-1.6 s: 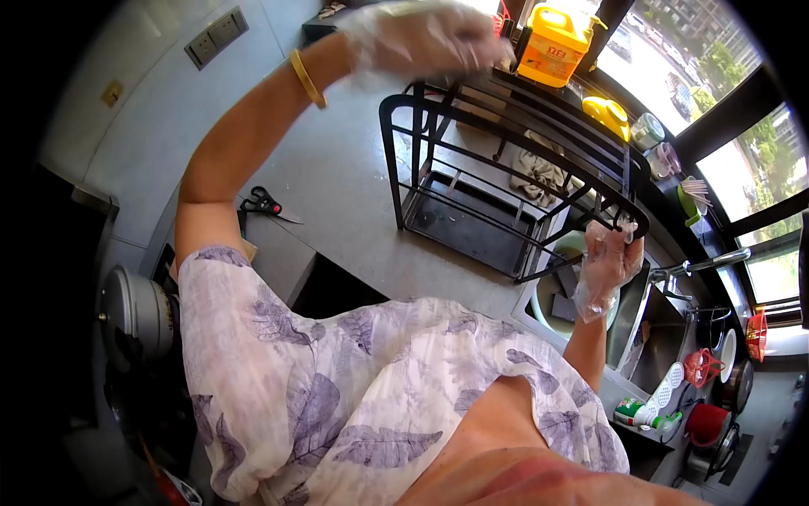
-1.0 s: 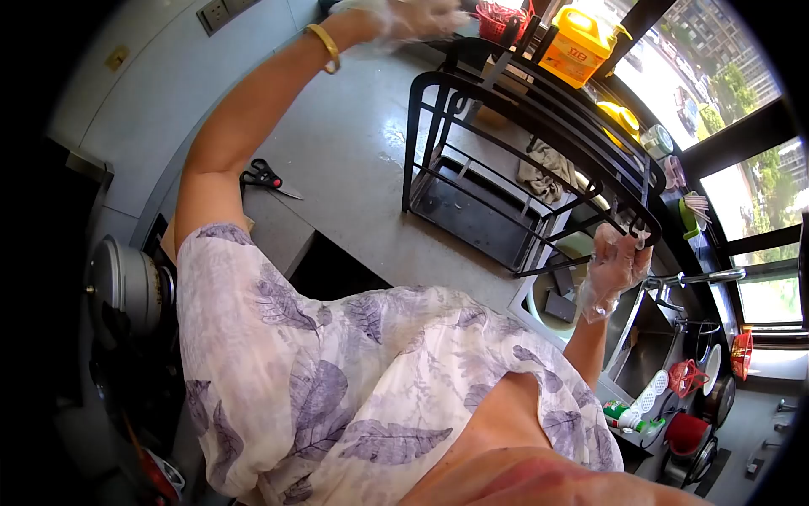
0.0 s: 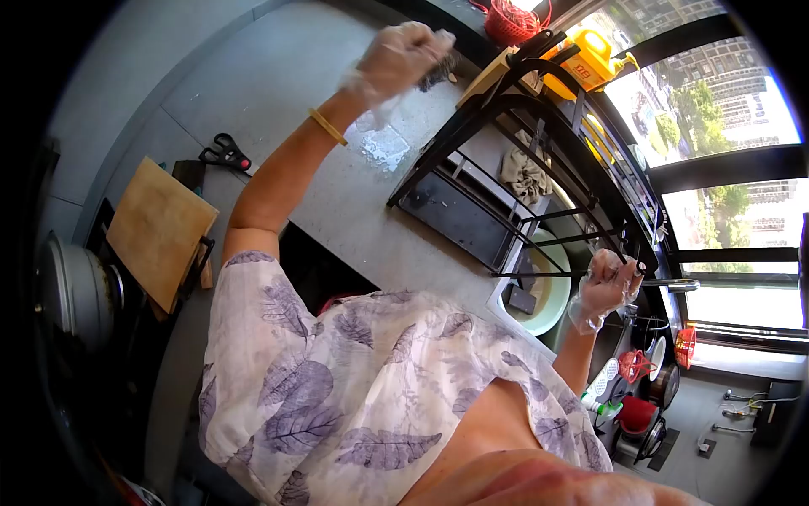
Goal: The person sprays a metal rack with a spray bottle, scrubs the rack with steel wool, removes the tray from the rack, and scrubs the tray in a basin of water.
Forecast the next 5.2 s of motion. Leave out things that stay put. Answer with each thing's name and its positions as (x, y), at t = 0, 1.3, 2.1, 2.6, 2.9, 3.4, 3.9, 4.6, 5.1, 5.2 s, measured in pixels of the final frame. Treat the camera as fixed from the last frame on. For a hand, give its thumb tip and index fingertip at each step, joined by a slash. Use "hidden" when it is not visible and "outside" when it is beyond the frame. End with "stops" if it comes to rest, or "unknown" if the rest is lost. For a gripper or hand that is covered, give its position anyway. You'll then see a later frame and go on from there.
black metal rack with tray: (525, 171) (605, 220) (603, 220) (605, 229) (595, 223) (582, 210) (588, 212) (605, 199) stops
steel wool scrubber: (437, 71) (583, 147) (536, 134) (535, 63) (553, 110) (509, 118) (499, 75) (602, 261) (646, 218) (653, 215)
left hand: (454, 46)/(440, 58) (582, 146)/(590, 148) (558, 128)/(559, 120) (552, 46)/(549, 47) (558, 119)/(557, 118) (521, 114)/(518, 112) (521, 66)/(512, 59) (581, 272)/(597, 261) (544, 227)/(565, 218) (542, 213)/(568, 203)
right hand: (635, 263)/(620, 272) (634, 262)/(634, 260) (636, 264)/(634, 262) (636, 257)/(631, 256) (630, 245)/(623, 244) (615, 226)/(610, 220) (616, 227)/(614, 222) (593, 266)/(605, 242) (641, 220)/(659, 211) (652, 210)/(657, 204)

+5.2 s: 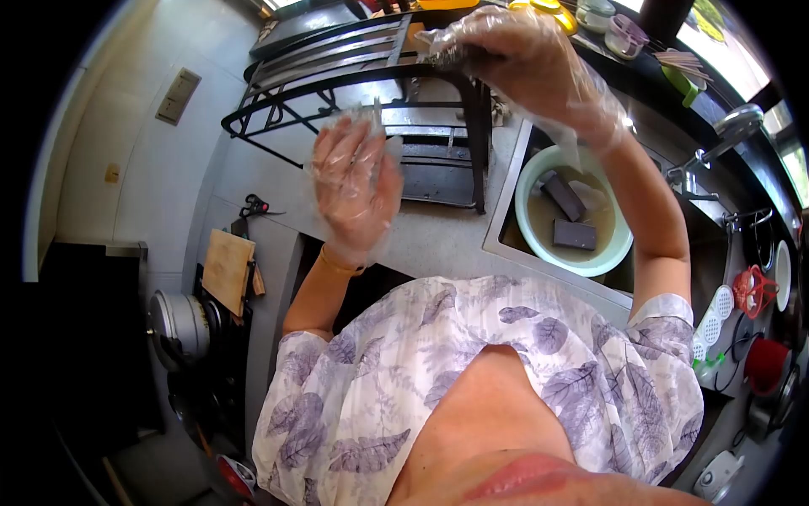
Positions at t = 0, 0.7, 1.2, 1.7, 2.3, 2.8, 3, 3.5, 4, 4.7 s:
black metal rack with tray: (373, 111) (363, 110) (373, 109) (383, 95) (428, 93) (425, 98) (416, 102) (419, 106) (397, 126) (410, 152)
steel wool scrubber: (461, 57) (449, 96) (461, 87) (464, 79) (530, 60) (562, 83) (480, 34) (516, 76) (484, 161) (517, 191)
left hand: (380, 155)/(382, 131) (429, 117)/(422, 93) (439, 115)/(431, 102) (437, 108)/(431, 94) (437, 101)/(431, 93) (407, 102)/(396, 100) (397, 101)/(377, 101) (395, 95)/(380, 96) (421, 93)/(408, 93) (457, 75)/(448, 81)
right hand: (454, 53)/(443, 43) (452, 84)/(447, 72) (469, 69)/(461, 57) (460, 69)/(440, 53) (543, 54)/(530, 24) (585, 58)/(572, 46) (478, 33)/(480, 33) (511, 69)/(517, 40) (482, 165)/(489, 154) (514, 187)/(514, 173)

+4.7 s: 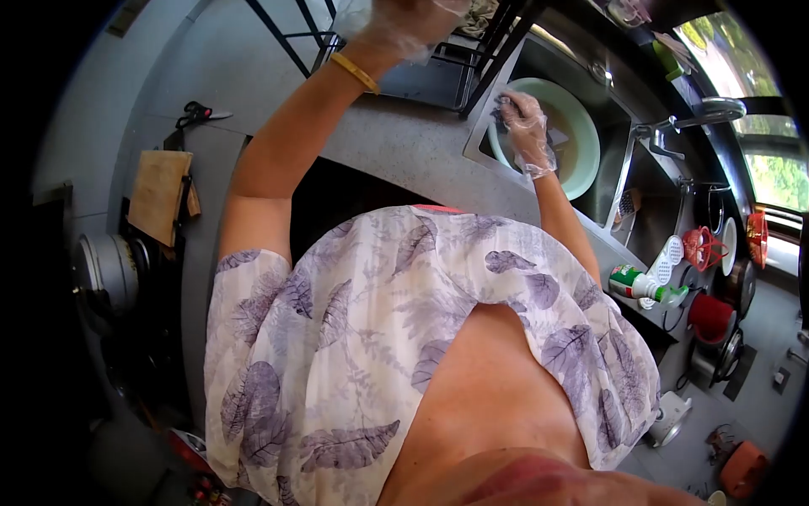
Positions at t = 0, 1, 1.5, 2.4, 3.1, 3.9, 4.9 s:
black metal rack with tray: (398, 44) (427, 48) (395, 32) outside outside outside outside
steel wool scrubber: (504, 111) (486, 90) (477, 83) (455, 42) (461, 59) (509, 120) (536, 102)
right hand: (502, 106)/(505, 92) (506, 109)/(482, 90) (488, 90)/(474, 72) (462, 50)/(440, 33) (471, 79)/(450, 64) (508, 123)/(505, 114) (540, 103)/(539, 89)

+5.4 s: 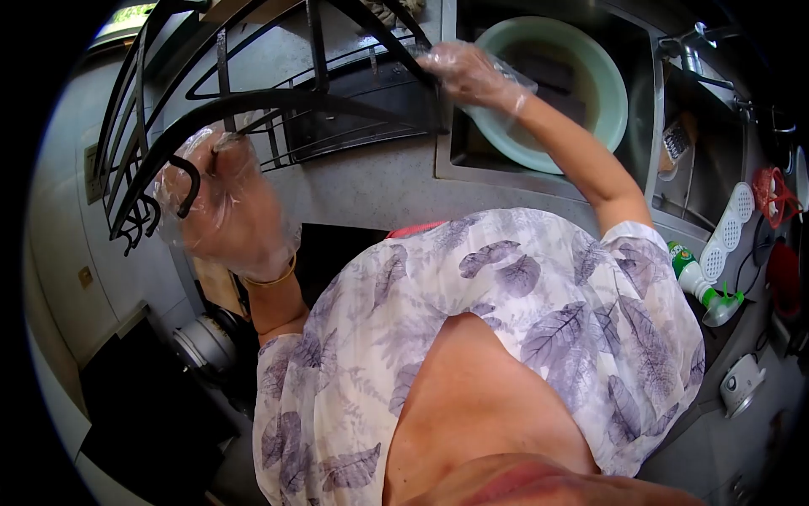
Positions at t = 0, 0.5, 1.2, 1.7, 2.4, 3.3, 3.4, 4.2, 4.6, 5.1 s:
black metal rack with tray: (265, 101) (268, 101) (270, 87) (272, 76) (295, 83) (353, 90) (357, 69) (357, 69) (359, 48) (354, 36)
steel wool scrubber: (430, 68) (424, 59) (443, 59) (420, 50) (441, 98) (486, 128) (469, 135) (482, 35) (453, 43) (303, 97)
left hand: (219, 144)/(217, 134) (235, 137)/(224, 136) (242, 122)/(228, 124) (229, 109)/(220, 112) (269, 76)/(253, 82) (317, 41)/(311, 39) (342, 90)/(333, 73) (428, 43)/(420, 31) (430, 65)/(436, 53) (315, 97)/(295, 100)
right hand: (441, 69)/(416, 62) (421, 59)/(422, 50) (445, 58)/(454, 50) (424, 54)/(409, 38) (453, 106)/(443, 92) (492, 129)/(484, 118) (474, 135)/(466, 122) (483, 31)/(490, 12) (449, 5)/(451, 22) (462, 8)/(458, 19)

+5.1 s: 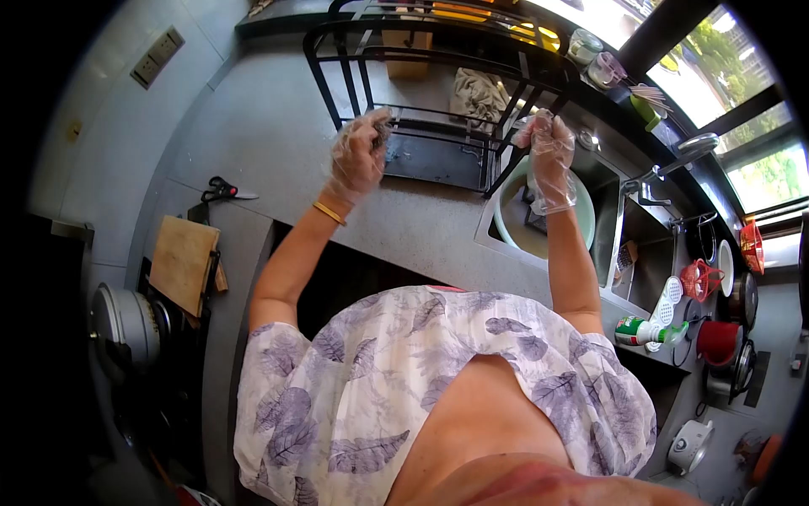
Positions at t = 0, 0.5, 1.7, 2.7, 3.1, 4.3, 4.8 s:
black metal rack with tray: (436, 95) (412, 91) (466, 85) (518, 97) (524, 108) (488, 103) (446, 101)
steel wool scrubber: (382, 129) (490, 84) (322, 38) (486, 67) (499, 95) (349, 38) (359, 41)
left hand: (389, 134)/(377, 129) (522, 92)/(518, 73) (340, 14)/(356, 7) (475, 58)/(498, 52) (468, 89)/(503, 95) (319, 28)/(334, 16) (339, 40)/(357, 25)
right hand: (538, 116)/(528, 123) (511, 110)/(505, 120) (568, 109)/(565, 127) (571, 74)/(578, 56) (589, 92)/(589, 75) (569, 71)/(566, 49) (537, 56)/(532, 38)

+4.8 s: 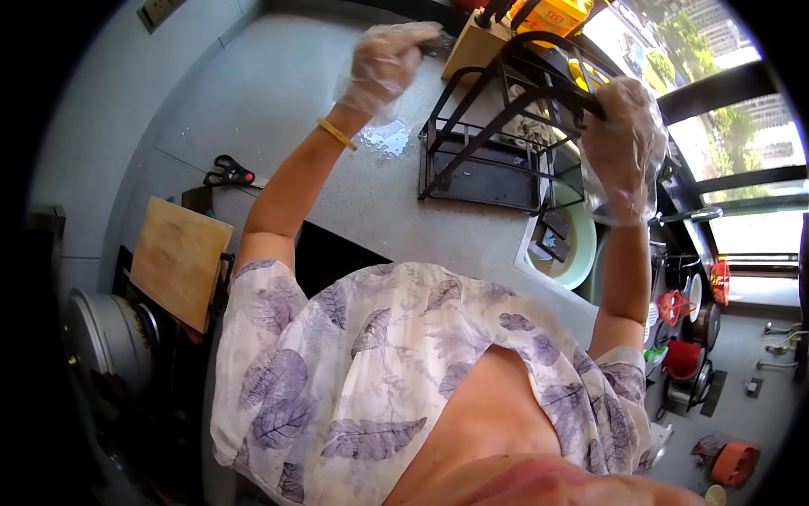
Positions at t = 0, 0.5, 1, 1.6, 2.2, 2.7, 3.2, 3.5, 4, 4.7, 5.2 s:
black metal rack with tray: (512, 126) (495, 129) (509, 127) (510, 135) (510, 140) (499, 139) (495, 132) (505, 137) (506, 132) stops
steel wool scrubber: (434, 44) (491, 70) (443, 146) (440, 173) (438, 166) (415, 148) (439, 171) (437, 166) (434, 131) (415, 144) (378, 112)
left hand: (414, 38)/(437, 28) (488, 48)/(483, 47) (441, 150)/(442, 137) (447, 168)/(450, 167) (440, 158)/(440, 153) (403, 147)/(414, 138) (424, 175)/(439, 161) (414, 169)/(428, 159) (433, 136)/(437, 129) (432, 143)/(427, 141) (384, 106)/(374, 106)
right hand: (598, 108)/(601, 93) (597, 98)/(579, 60) (593, 100)/(592, 75) (602, 103)/(583, 75) (610, 102)/(595, 68) (615, 121)/(588, 72) (612, 119)/(591, 66) (621, 123)/(602, 69) (623, 125)/(603, 70) (615, 123)/(596, 65) (629, 131)/(608, 73)

